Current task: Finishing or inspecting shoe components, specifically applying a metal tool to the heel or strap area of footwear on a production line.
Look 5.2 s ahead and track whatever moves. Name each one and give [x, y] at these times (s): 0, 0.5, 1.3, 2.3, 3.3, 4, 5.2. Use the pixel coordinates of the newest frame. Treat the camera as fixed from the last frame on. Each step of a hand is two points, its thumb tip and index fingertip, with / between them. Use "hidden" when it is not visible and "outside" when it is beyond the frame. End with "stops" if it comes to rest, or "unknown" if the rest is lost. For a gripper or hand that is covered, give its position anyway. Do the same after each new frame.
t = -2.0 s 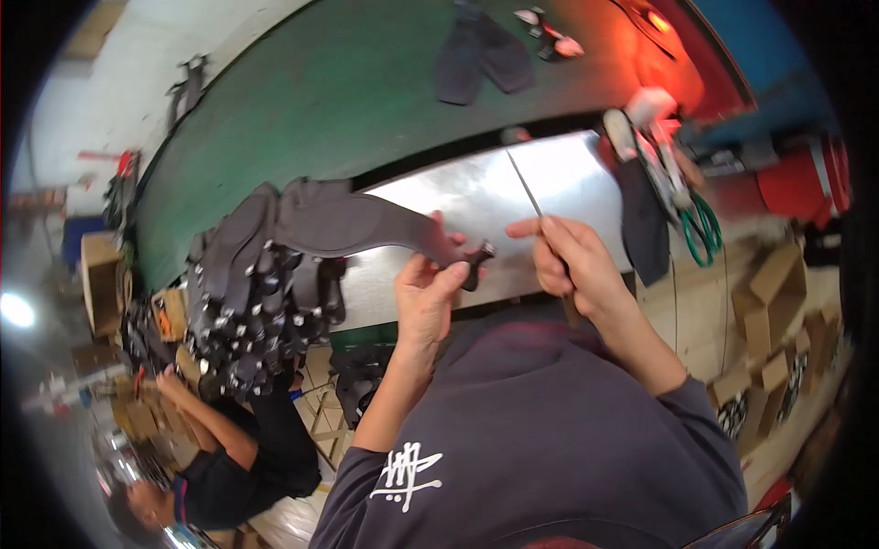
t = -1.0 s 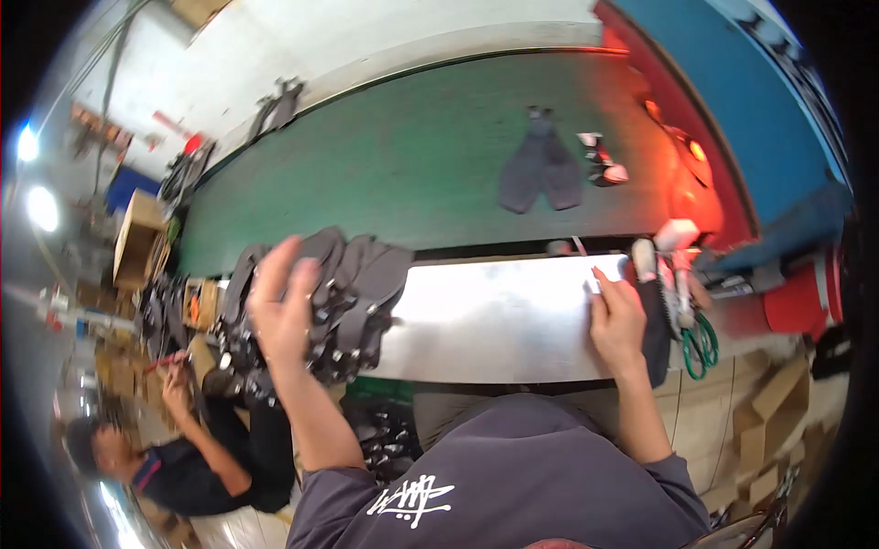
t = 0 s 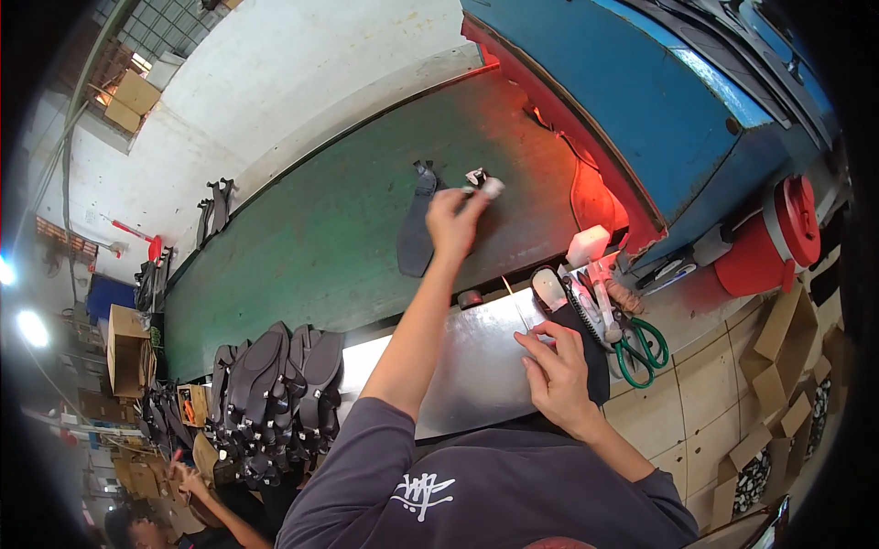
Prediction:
metal awl with wooden handle: [523, 320] [527, 331] [520, 325] [524, 337] stops
black shoe sole: [418, 228] [427, 230] [431, 288] [440, 420] [446, 422] [456, 430] [455, 420]
glossy black shoe heel: [488, 189] [402, 221] [404, 288] [397, 425] [398, 424] [409, 420] [416, 415]
left hand: [484, 200]/[469, 197] [410, 225]/[409, 215] [410, 297]/[401, 280] [396, 420]/[396, 395] [403, 426]/[397, 401] [407, 434]/[406, 411] [414, 421]/[420, 391]
right hand: [530, 362]/[523, 339] [512, 390]/[503, 371] [507, 364]/[506, 343] [447, 435]/[432, 403] [450, 435]/[430, 413] [444, 441]/[425, 418] [447, 428]/[437, 422]

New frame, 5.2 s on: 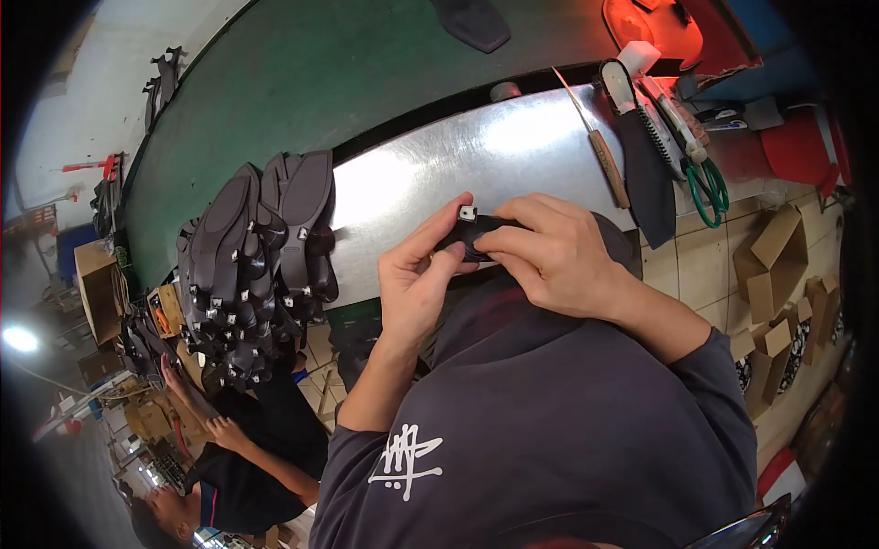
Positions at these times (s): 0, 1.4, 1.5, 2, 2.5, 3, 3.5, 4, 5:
metal awl with wooden handle: [593, 137] [593, 137] [593, 137] [593, 137] [593, 137] [593, 137] [569, 181] [488, 249] [488, 251]
black shoe sole: [515, 240] [522, 253] [519, 255] [504, 256] [511, 259] [502, 232] [426, 160] [464, 145] [504, 182]
glossy black shoe heel: [464, 233] [459, 250] [458, 254] [468, 265] [462, 268] [424, 263] [399, 251] [435, 254] [420, 251]
left hand: [451, 248]/[460, 202] [449, 237]/[469, 213] [452, 243]/[472, 224] [476, 247]/[490, 239] [478, 246]/[483, 246] [419, 232]/[430, 226] [378, 225]/[401, 212] [411, 206]/[433, 206] [334, 237]/[421, 228]
right hand: [506, 252]/[495, 242] [512, 252]/[515, 231] [512, 259]/[516, 243] [510, 255]/[522, 248] [508, 258]/[512, 242] [522, 189]/[514, 157] [558, 183]/[534, 155] [492, 249]/[467, 208] [495, 263]/[480, 254]

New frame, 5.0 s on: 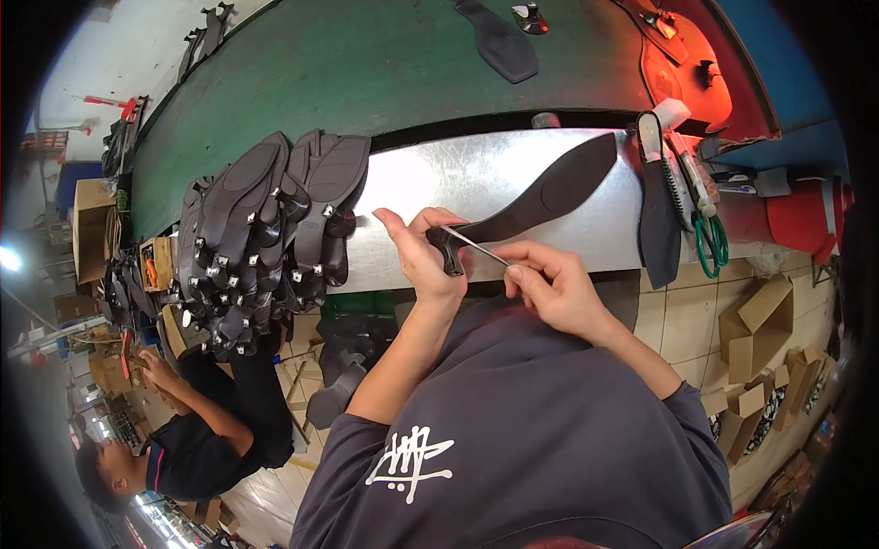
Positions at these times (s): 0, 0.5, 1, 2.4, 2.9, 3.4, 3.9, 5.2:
metal awl with wooden handle: [508, 264] [476, 320] [499, 252] [511, 236] [570, 194] [523, 248] [532, 238] [579, 164]
black shoe sole: [538, 200] [527, 181] [436, 127] [481, 157] [451, 153] [409, 188] [416, 183] [236, 194]
glossy black shoe heel: [446, 250] [445, 241] [483, 241] [498, 228] [529, 206] [539, 209] [554, 225] hidden
left hand: [365, 218]/[451, 228] [380, 199]/[443, 211] [394, 195]/[463, 204] [465, 187]/[499, 193] [486, 199]/[494, 172] [497, 235]/[474, 177] [501, 243]/[486, 185] [266, 146]/[249, 126]
right hand: [513, 275]/[500, 264] [496, 329]/[485, 320] [514, 261]/[511, 259] [490, 247]/[485, 203] [559, 202]/[545, 168] [525, 252]/[507, 201] [534, 244]/[510, 219] [588, 180]/[579, 161]

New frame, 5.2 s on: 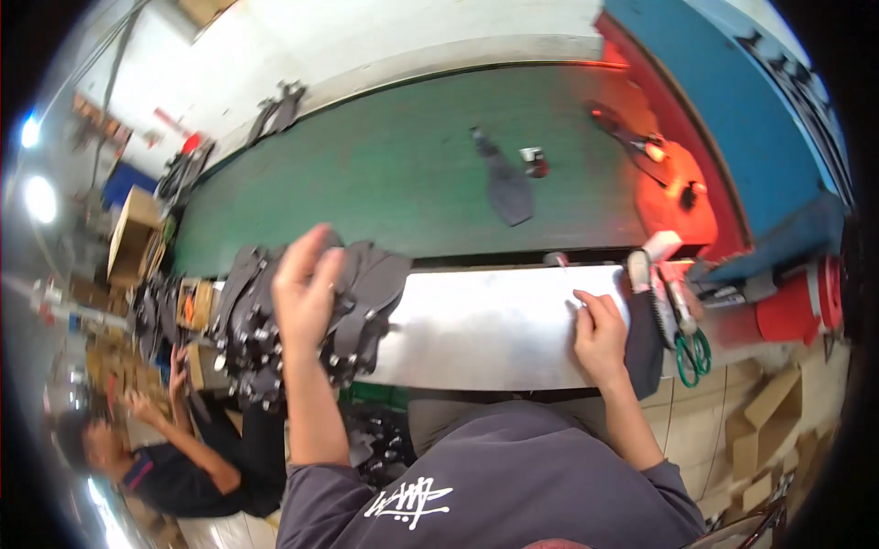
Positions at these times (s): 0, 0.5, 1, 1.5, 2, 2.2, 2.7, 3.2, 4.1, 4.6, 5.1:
metal awl with wooden handle: [580, 299] [580, 296] [587, 290] [593, 299] [601, 310] stops
black shoe sole: [505, 183] [505, 183] [514, 170] [552, 222] [579, 338] [563, 334] [527, 362] [520, 368] [522, 370] [523, 371] [529, 378]
glossy black shoe heel: [533, 162] [531, 158] [491, 178] [510, 204] [497, 334] [482, 350] [477, 359] [474, 361] [481, 356] [483, 357] [489, 362]
left hand: [337, 253]/[325, 231] [537, 163]/[516, 152] [490, 182]/[479, 173] [489, 206]/[489, 197] [488, 334]/[492, 311] [479, 360]/[473, 340] [473, 360]/[473, 331] [468, 363]/[470, 335] [471, 354]/[477, 325] [472, 359]/[477, 327] [479, 373]/[481, 343]
right hand: [587, 312]/[581, 296] [585, 313]/[587, 290] [584, 314]/[582, 285] [594, 306]/[607, 301] [580, 338]/[589, 309] [554, 373]/[577, 332] [527, 387]/[531, 336] [528, 387]/[527, 349] [526, 385]/[523, 351] [527, 387]/[522, 353] [523, 389]/[517, 357]

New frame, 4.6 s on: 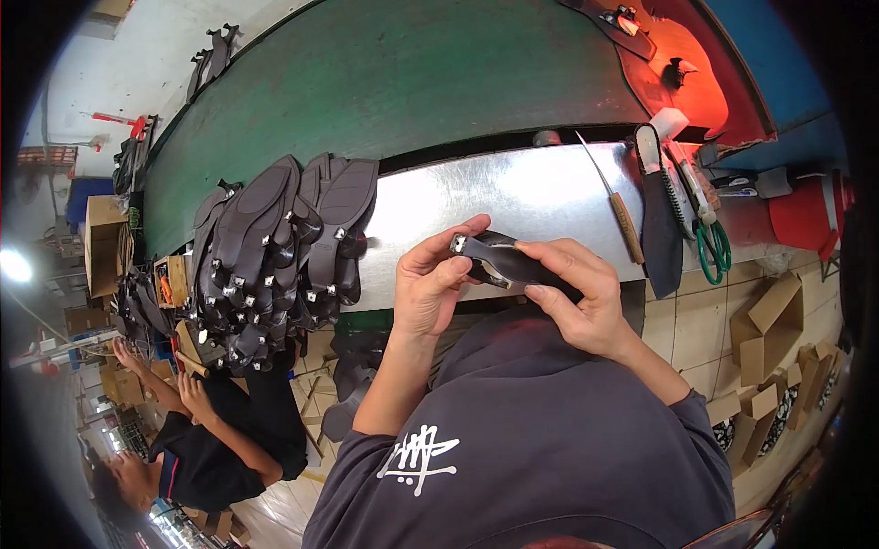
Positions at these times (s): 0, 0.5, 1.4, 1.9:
glossy black shoe heel: [478, 259] [483, 265] [488, 276] [490, 267]
left hand: [464, 264]/[463, 224] [476, 280]/[472, 242] [462, 301]/[479, 268] [474, 276]/[488, 237]
right hand: [537, 290]/[525, 248] [532, 293]/[520, 253] [527, 303]/[515, 269] [534, 285]/[522, 247]

